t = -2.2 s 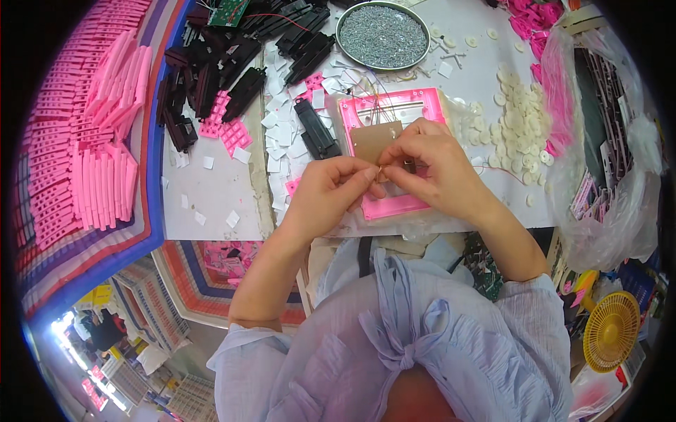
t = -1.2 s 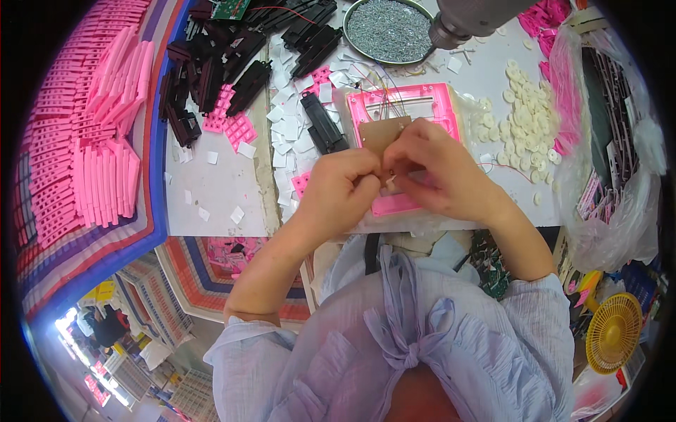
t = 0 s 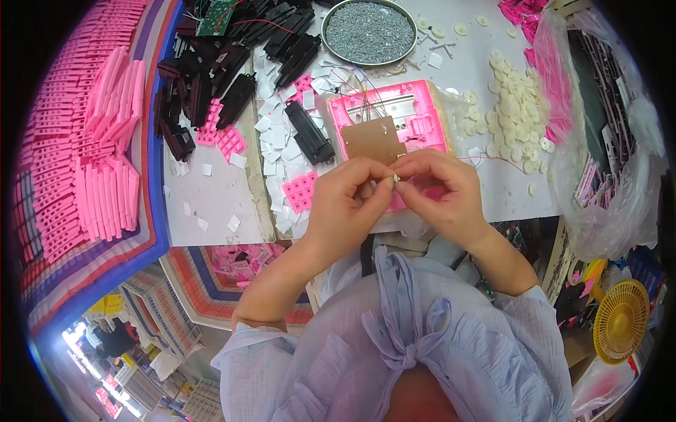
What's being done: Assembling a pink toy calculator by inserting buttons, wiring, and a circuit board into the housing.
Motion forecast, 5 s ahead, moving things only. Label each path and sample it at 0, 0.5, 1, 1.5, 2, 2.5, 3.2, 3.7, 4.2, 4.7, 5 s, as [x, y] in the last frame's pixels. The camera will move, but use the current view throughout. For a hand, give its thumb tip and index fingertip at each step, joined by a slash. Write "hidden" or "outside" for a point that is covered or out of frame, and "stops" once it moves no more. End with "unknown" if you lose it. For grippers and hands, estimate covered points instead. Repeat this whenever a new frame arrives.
small wired copper-colored board: [394, 178] [391, 183] [387, 184] [377, 187] [379, 196] [378, 192] [376, 187] [376, 185] hidden hidden hidden
left hand: [386, 182]/[388, 179] [380, 188]/[383, 186] [378, 187]/[378, 182] [370, 178]/[373, 167] [371, 190]/[375, 185] [372, 192]/[375, 185] [337, 215]/[332, 209] [324, 148]/[362, 167] [385, 197]/[388, 190] [405, 217]/[414, 204] [402, 211]/[410, 202]
right hand: [401, 186]/[399, 174] [397, 191]/[396, 178] [400, 194]/[399, 183] [395, 202]/[394, 193] [397, 213]/[391, 200] [395, 214]/[388, 197] [395, 212]/[379, 186] [400, 221]/[379, 193] [402, 203]/[387, 162] [451, 207]/[452, 198] [452, 214]/[452, 205]

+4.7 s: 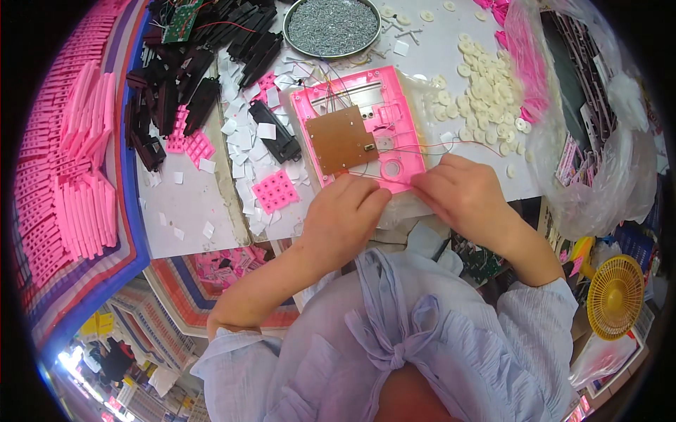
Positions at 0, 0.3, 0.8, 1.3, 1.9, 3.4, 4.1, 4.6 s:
left hand: [379, 208]/[386, 195] [376, 202]/[383, 192] [373, 210]/[407, 189] [377, 212]/[409, 185] [342, 122]/[334, 111] [337, 106]/[334, 96] [335, 109]/[343, 101] [346, 112]/[346, 107]
right hand: [426, 195]/[426, 185] [428, 201]/[427, 192] [420, 188]/[420, 179] [402, 151]/[398, 138] [349, 92]/[364, 89] [375, 95]/[361, 83] [379, 113]/[375, 107] [378, 144]/[384, 140]

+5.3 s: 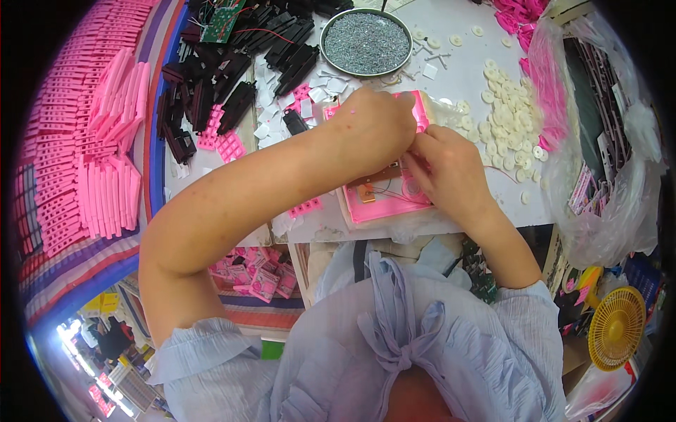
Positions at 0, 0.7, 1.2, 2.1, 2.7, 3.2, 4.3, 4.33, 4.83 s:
left hand: [390, 141]/[386, 132] [382, 124]/[374, 117] [380, 126]/[382, 118] [389, 115]/[395, 105] [348, 101]/[347, 86] [370, 125]/[366, 114] [371, 144]/[370, 136] [369, 145]/[369, 137] [349, 144]/[347, 136]
right hand: [408, 156]/[412, 151] [399, 134]/[400, 127] [414, 145]/[406, 134] [406, 149]/[392, 125] [415, 157]/[406, 140] [388, 123]/[388, 112] [408, 135]/[391, 101] [415, 124]/[398, 90] outside

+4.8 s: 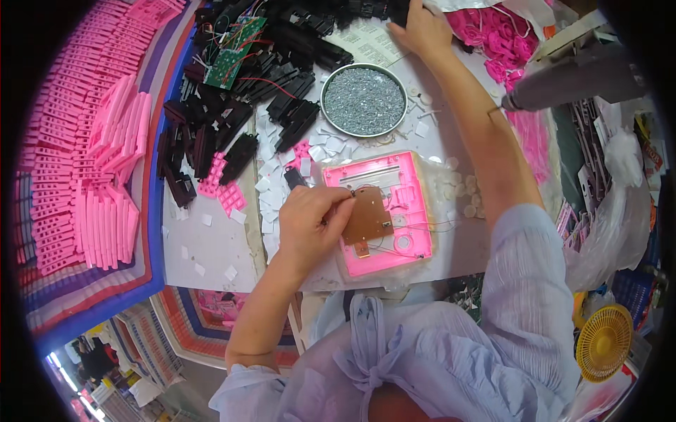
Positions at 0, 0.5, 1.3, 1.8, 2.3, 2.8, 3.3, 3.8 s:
long black plastic holder: [393, 11] [450, 111] [397, 228] [379, 205] [378, 199] [380, 197] [378, 206] [367, 209]
right hand: [402, 24]/[415, 7] [473, 104]/[459, 95] [422, 230]/[405, 192] [406, 226]/[389, 188] [397, 205]/[390, 180] [392, 214]/[385, 181] [381, 215]/[374, 196] [381, 219]/[373, 201]

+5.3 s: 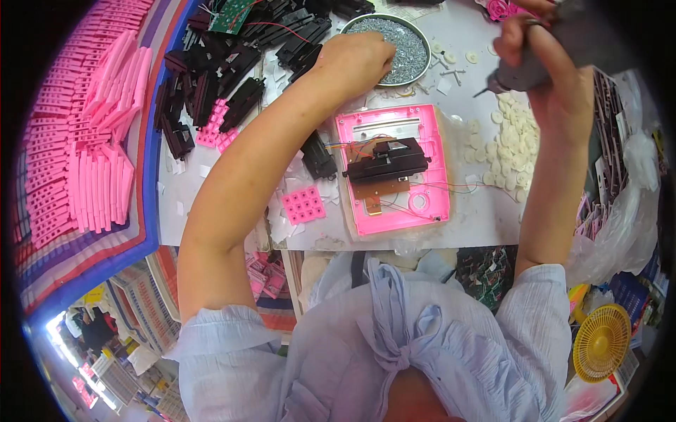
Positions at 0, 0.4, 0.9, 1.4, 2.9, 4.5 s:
long black plastic holder: [387, 162] [387, 162] [395, 154] [389, 162] [392, 118] [404, 123]
gray electric screwdriver: [570, 44] [558, 46] [583, 215] [536, 162] hidden [543, 41]
left hand: [389, 64]/[384, 58] [398, 62]/[387, 61] [392, 185]/[391, 180] [373, 185]/[363, 154] [369, 170]/[329, 118] [400, 107]/[393, 103]
right hand: [537, 34]/outside [515, 38]/[484, 1] [512, 237]/[497, 143] [456, 170]/[442, 106] [404, 109]/[406, 113] [485, 56]/[452, 13]

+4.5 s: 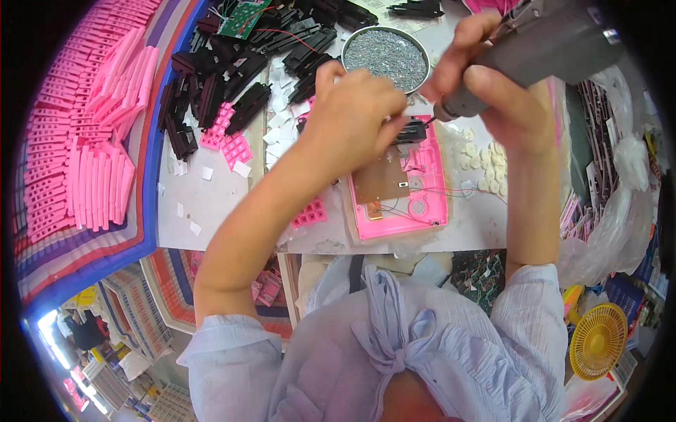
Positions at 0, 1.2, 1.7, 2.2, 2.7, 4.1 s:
pink calculator housing with circuit board: [397, 176] [397, 176] [270, 250] hidden hidden hidden
long black plastic holder: [404, 131] [411, 133] [231, 219] hidden hidden hidden
gray electric screwdriver: [539, 55] [503, 80] outside stops
magenta round button piece: hidden hidden [498, 34] [467, 46] [402, 158] [415, 182]
left hand: [402, 115]/[396, 111] [402, 149]/[402, 129] [249, 240]/[235, 189] [273, 262]/[269, 228] [407, 152]/[408, 122] [115, 77]/[88, 79]
right hand: [487, 68]/[459, 28] [414, 91]/[427, 78] [506, 33]/[507, 21] [472, 45]/[473, 41] [429, 176]/[422, 135] [462, 184]/[454, 170]

